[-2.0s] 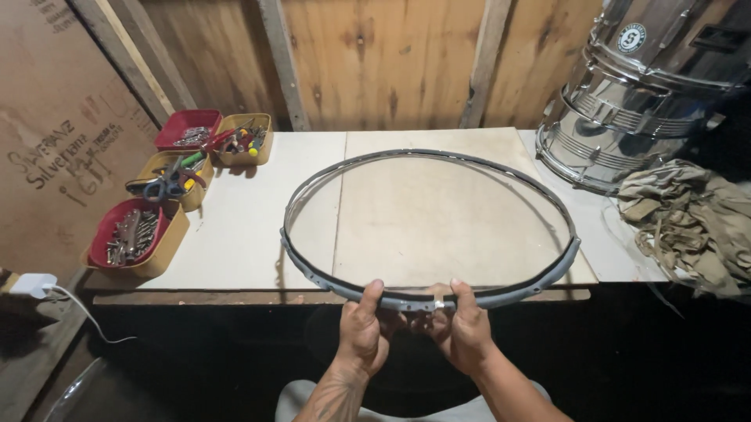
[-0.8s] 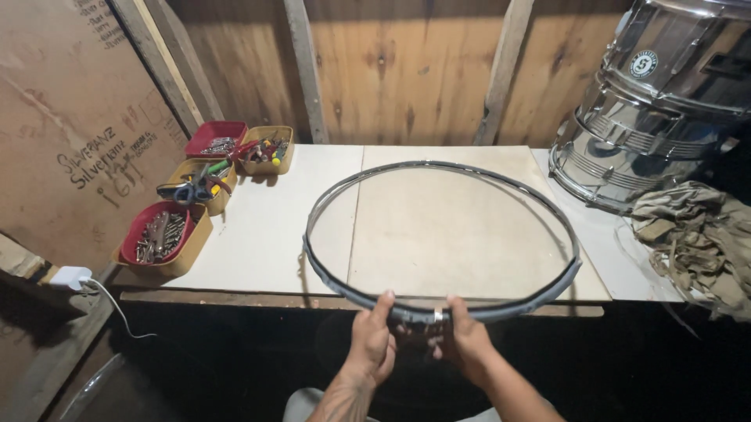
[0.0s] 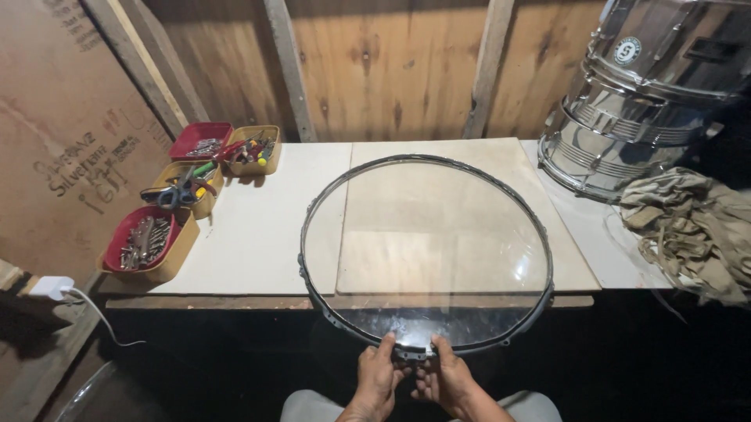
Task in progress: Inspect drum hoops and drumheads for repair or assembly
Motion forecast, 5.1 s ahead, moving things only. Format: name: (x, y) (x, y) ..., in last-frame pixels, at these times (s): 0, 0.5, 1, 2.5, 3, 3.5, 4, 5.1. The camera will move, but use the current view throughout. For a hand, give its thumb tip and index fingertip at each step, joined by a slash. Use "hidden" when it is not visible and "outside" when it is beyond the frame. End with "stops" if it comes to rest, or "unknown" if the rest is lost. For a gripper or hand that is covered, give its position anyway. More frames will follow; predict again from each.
smaller drum hoop with clear drumhead: (426, 253) (426, 253) (425, 252) (414, 255) (404, 260) (363, 283) (355, 308) (325, 231)
left hand: (391, 333)/(393, 346) (395, 335)/(395, 348) (342, 333)/(349, 339) (375, 334)/(374, 337) (341, 334)/(345, 343) (243, 325)/(235, 326) (214, 306)/(216, 307) (133, 288)/(111, 260)
right hand: (436, 335)/(416, 364) (436, 331)/(412, 364) (543, 341)/(510, 349) (450, 349)/(460, 377) (421, 362)/(412, 387) (463, 386)/(463, 392) (507, 283)/(494, 299) (551, 198)/(528, 233)

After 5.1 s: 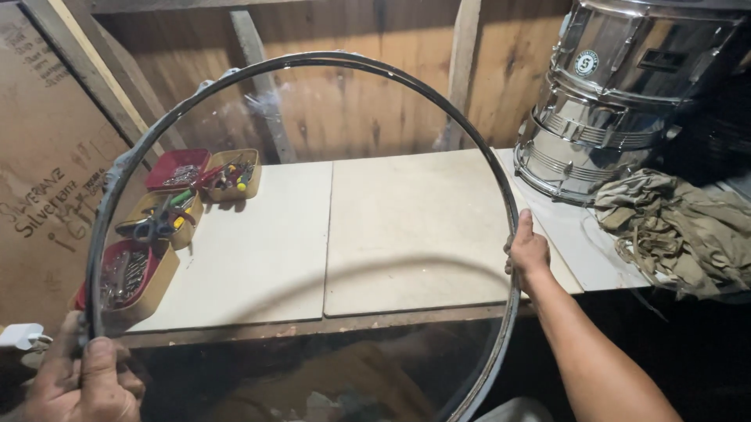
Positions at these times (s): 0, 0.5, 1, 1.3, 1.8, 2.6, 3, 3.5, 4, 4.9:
smaller drum hoop with clear drumhead: (305, 258) (318, 268) (350, 275) (366, 269) (380, 269) (394, 298) (395, 317) (382, 296) (375, 253) (402, 222)
left hand: (99, 339)/(74, 310) (107, 340)/(91, 314) (133, 327)/(115, 302) (137, 320)/(136, 312) (112, 328)/(162, 317) (215, 300)/(218, 306) (234, 311)/(226, 311) (242, 297)/(237, 298) (283, 302)/(270, 310) (311, 384)/(311, 371)
right hand: (528, 208)/(508, 244) (530, 216)/(518, 252) (548, 213)/(533, 248) (551, 205)/(546, 239) (557, 208)/(553, 245) (547, 241)/(548, 260) (529, 261)/(528, 282) (540, 279)/(538, 282) (496, 341)/(492, 342) (433, 363)/(438, 365)

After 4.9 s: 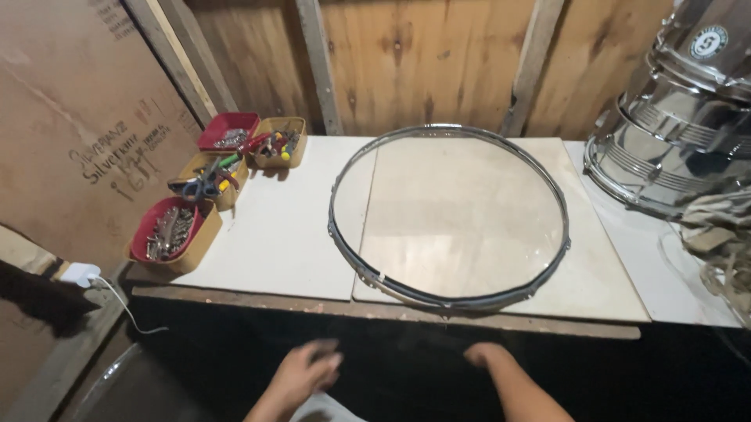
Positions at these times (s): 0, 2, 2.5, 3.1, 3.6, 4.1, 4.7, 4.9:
larger drum hoop with scuffed clear drumhead: hidden (527, 139) (574, 80) (475, 320) (447, 335) (462, 344) (507, 350) (500, 352)
left hand: (337, 359)/(339, 346) (250, 264)/(305, 255) (294, 194)/(338, 192) (302, 284)/(292, 251) (263, 281)/(267, 250) (262, 277)/(268, 248) (250, 272)/(264, 255) (277, 276)/(290, 278)

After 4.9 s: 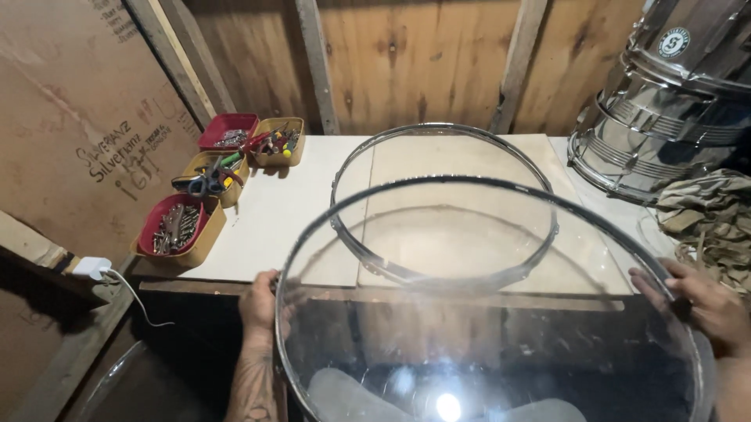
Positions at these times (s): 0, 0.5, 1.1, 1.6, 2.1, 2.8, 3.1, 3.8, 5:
larger drum hoop with scuffed clear drumhead: (489, 334) (481, 304) (482, 281) (484, 292) (485, 297) (482, 297) (476, 265) (471, 230) (493, 234)
left hand: (275, 272)/(288, 274) (285, 273)/(297, 273) (273, 275)/(287, 260) (258, 278)/(277, 258) (259, 277)/(278, 260) (264, 278)/(279, 260) (277, 289)/(269, 251) (317, 283)/(265, 257) (280, 283)/(279, 252)
right hand: (637, 289)/(644, 279) (647, 286)/(642, 260) (653, 275)/(653, 257) (656, 260)/(664, 239) (659, 273)/(647, 250) (642, 266)/(659, 245) (669, 280)/(677, 243) (616, 267)/(670, 253) (669, 249)/(648, 270)

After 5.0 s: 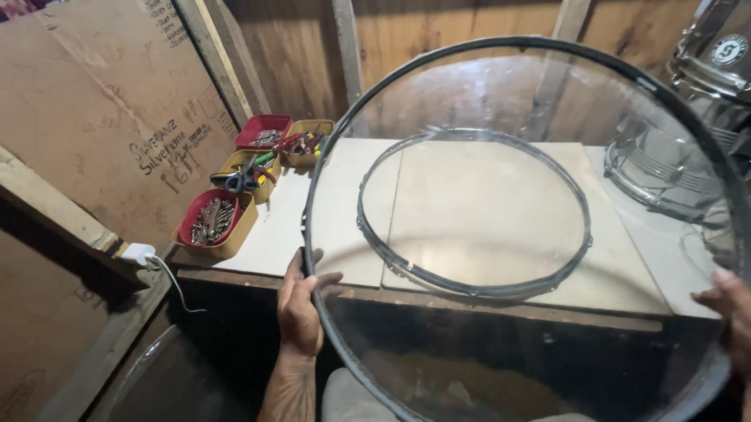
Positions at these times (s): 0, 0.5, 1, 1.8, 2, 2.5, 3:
larger drum hoop with scuffed clear drumhead: (526, 244) (538, 232) (526, 202) (483, 195) (480, 210) (480, 266) (479, 263)
left hand: (312, 279)/(311, 249) (309, 278)/(307, 241) (289, 257)/(293, 221) (279, 260)/(287, 234) (283, 261)/(290, 237) (284, 270)/(296, 249) (301, 271)/(298, 237)

